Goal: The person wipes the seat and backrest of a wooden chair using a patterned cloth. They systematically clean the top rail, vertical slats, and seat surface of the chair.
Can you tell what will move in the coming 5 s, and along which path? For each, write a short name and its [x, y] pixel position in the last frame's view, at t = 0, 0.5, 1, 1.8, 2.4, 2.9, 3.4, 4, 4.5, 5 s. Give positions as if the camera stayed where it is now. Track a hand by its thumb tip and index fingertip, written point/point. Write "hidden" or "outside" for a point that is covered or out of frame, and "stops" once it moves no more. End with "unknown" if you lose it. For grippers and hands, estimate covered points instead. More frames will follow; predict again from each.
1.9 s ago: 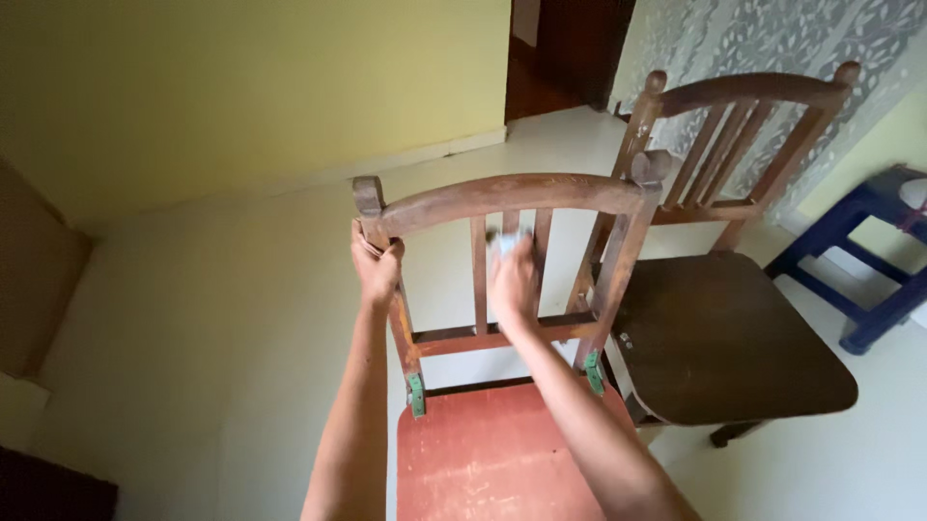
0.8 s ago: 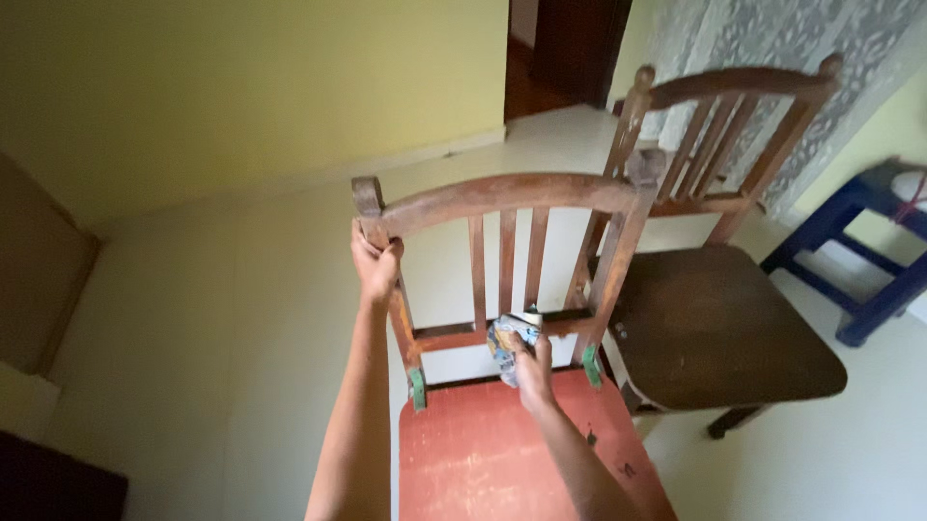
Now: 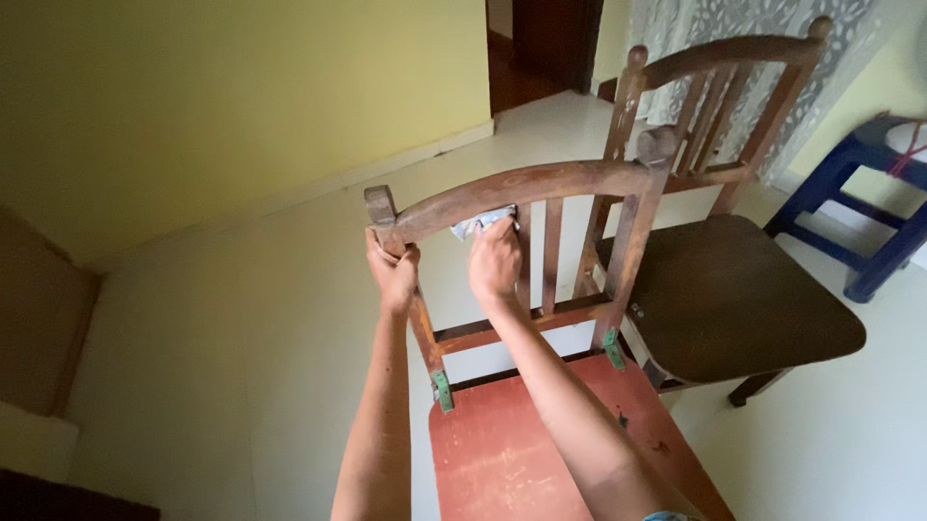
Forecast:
blue and orange patterned cloth: [484, 224] [498, 313] [548, 372] [535, 411] [561, 416] [554, 409] [559, 427] [555, 412] [547, 432] [599, 437]
left hand: [412, 250]/[394, 228] [411, 252]/[396, 236] [407, 253]/[388, 228] [413, 259]/[375, 233] [557, 454]/[536, 415] [544, 423]/[549, 403] [526, 411]/[530, 403] [503, 389]/[505, 385] [525, 388]/[526, 384] [538, 417]/[539, 420]
right hand: [480, 233]/[500, 226] [496, 312]/[505, 301] [591, 346]/[556, 345] [567, 404]/[556, 391] [569, 397]/[574, 383] [582, 369]/[564, 366] [570, 411]/[573, 376] [602, 384]/[603, 370] [569, 397]/[566, 392] [647, 404]/[638, 412]

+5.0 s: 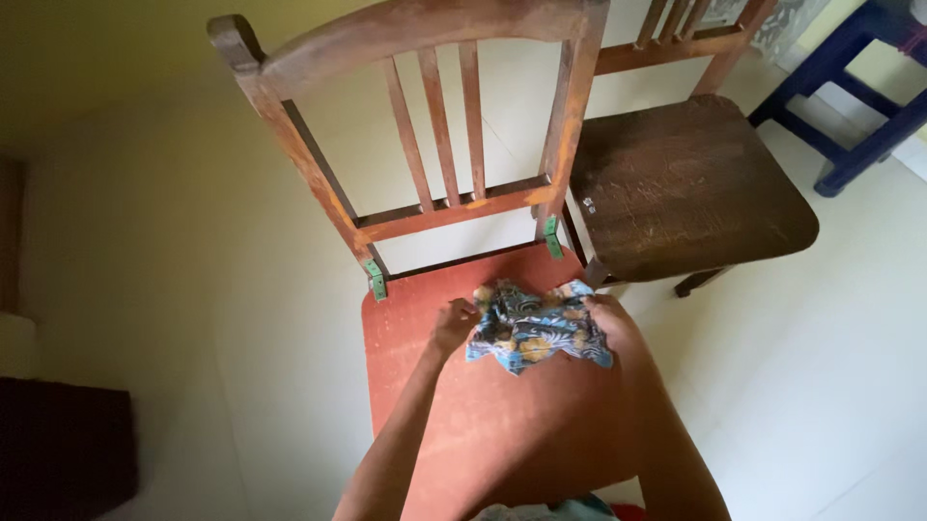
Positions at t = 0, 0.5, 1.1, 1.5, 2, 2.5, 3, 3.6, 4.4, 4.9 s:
blue and orange patterned cloth: [536, 326] [554, 321] [589, 279] [529, 320] [531, 351] [530, 319] [523, 320] [500, 332] [461, 341] [462, 335]
left hand: [477, 307]/[479, 310] [463, 331]/[459, 327] [559, 263]/[561, 230] [469, 354]/[488, 343] [466, 364]/[469, 348] [471, 385]/[476, 353] [450, 342]/[456, 341] [382, 319]/[396, 307] [393, 286]/[394, 279] [387, 348]/[408, 338]
right hand: [586, 295]/[578, 303] [633, 286]/[638, 294] [600, 235]/[585, 231] [504, 409]/[513, 408] [526, 313]/[525, 315] [543, 407]/[545, 381] [496, 410]/[509, 368] [535, 303]/[530, 295] [504, 285]/[502, 285] [502, 345]/[507, 338]

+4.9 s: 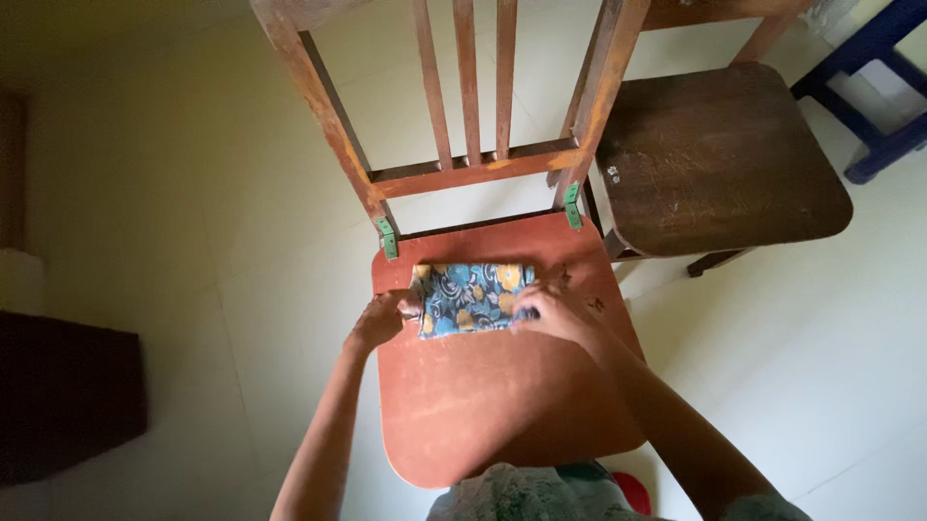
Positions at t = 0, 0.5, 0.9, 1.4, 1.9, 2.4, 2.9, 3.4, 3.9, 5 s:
blue and orange patterned cloth: [471, 298] [470, 256] [474, 192] [532, 135] [504, 54] [497, 31] [502, 129] outside [500, 126] [493, 43]
left hand: [395, 308]/[416, 299] [439, 262]/[439, 254] [455, 190]/[454, 182] [306, 108]/[237, 79] [331, 84]/[320, 64] [333, 83]/[321, 59] [332, 86]/[317, 59] [329, 79]/[313, 50] [328, 85]/[311, 57] [327, 94]/[306, 59]
right hand: [512, 311]/[517, 304] [500, 255]/[511, 222] [492, 177]/[507, 168] [568, 120]/[562, 102] [540, 30]/[499, 27] [486, 4]/[491, 19] [490, 122]/[502, 117] outside [488, 114]/[493, 125] [507, 5]/[487, 27]

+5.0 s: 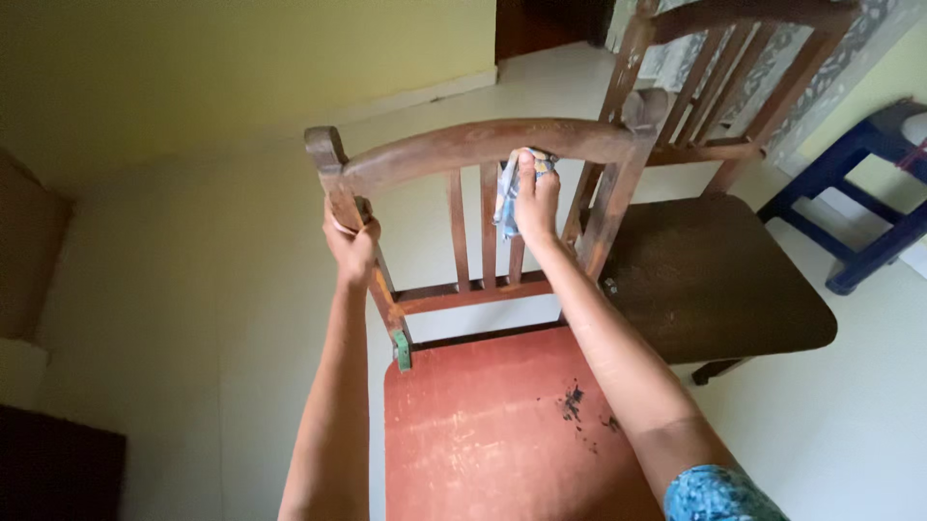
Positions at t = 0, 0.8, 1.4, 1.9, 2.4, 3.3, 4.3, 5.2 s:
blue and orange patterned cloth: [516, 188] [548, 284] [517, 209] [503, 176] [520, 329] [503, 279] [458, 173] [461, 244]
right hand: [528, 162]/[511, 175] [549, 275]/[551, 264] [510, 214]/[504, 211] [485, 183]/[499, 186] [544, 306]/[531, 298] [513, 273]/[519, 257] [440, 173]/[468, 174] [453, 248]/[473, 246]

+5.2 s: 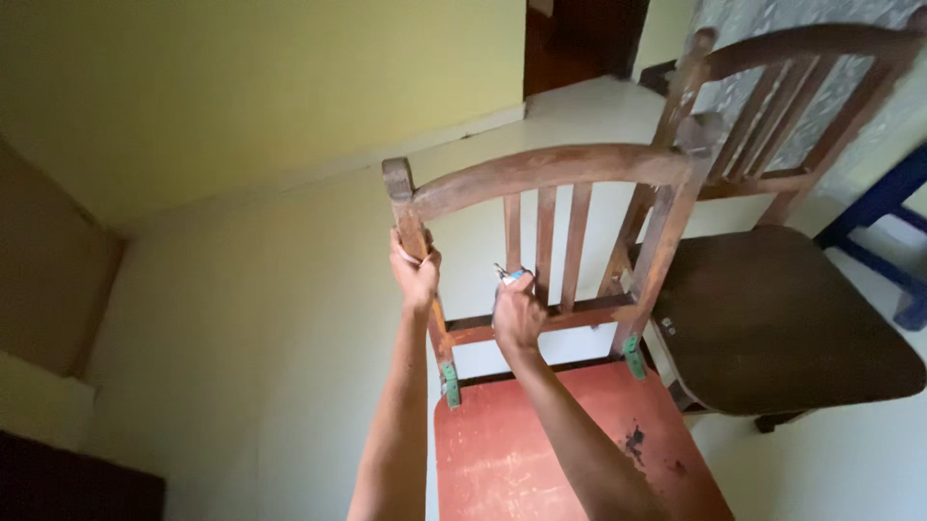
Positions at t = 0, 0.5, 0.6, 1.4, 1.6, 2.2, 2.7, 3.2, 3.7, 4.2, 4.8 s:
blue and orange patterned cloth: [511, 276] [505, 212] [508, 234] [510, 211] [513, 253] [575, 321] [467, 199] [544, 152] [473, 193] [624, 158] [599, 158]
left hand: [430, 250]/[418, 233] [431, 250]/[417, 232] [432, 251]/[418, 234] [435, 257]/[421, 236] [438, 256]/[424, 237] [430, 270]/[418, 253] [438, 269]/[426, 245] [402, 247]/[397, 236] [425, 264]/[417, 263] stops
right hand: [504, 281]/[523, 278] [497, 223]/[521, 225] [498, 236]/[525, 234] [501, 213]/[519, 213] [505, 253]/[526, 249] [590, 328]/[589, 311] [434, 215]/[444, 195] [542, 174]/[532, 133] [465, 220]/[472, 164] [571, 129]/[575, 159] [587, 154]/[600, 146]

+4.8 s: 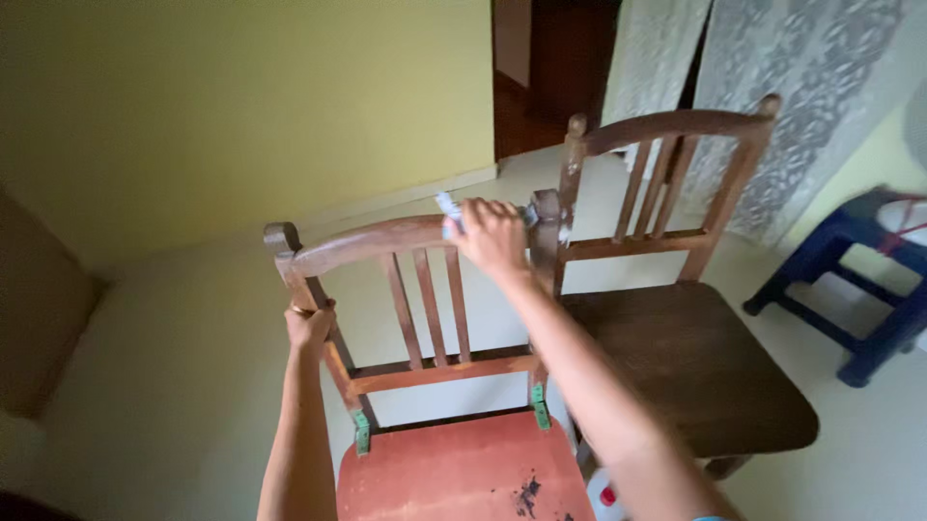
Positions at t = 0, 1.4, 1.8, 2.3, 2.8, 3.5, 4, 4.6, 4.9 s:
blue and orange patterned cloth: [461, 214] [530, 209] [439, 154] [280, 236] [266, 242] [279, 256] [317, 248] [276, 255] [344, 229]
left hand: [332, 305]/[328, 303] [332, 317]/[324, 297] [344, 310]/[337, 290] [347, 312]/[340, 285] [352, 314]/[348, 294] [334, 288]/[331, 282] [331, 281]/[326, 279] [335, 282]/[331, 278] [328, 274]/[323, 261]
right hand: [447, 211]/[465, 204] [519, 206]/[541, 214] [435, 108]/[442, 130] [272, 238]/[284, 229] [262, 254]/[268, 241] [278, 257]/[279, 242] [288, 222]/[305, 230] [274, 259]/[279, 246] [287, 230]/[296, 228]

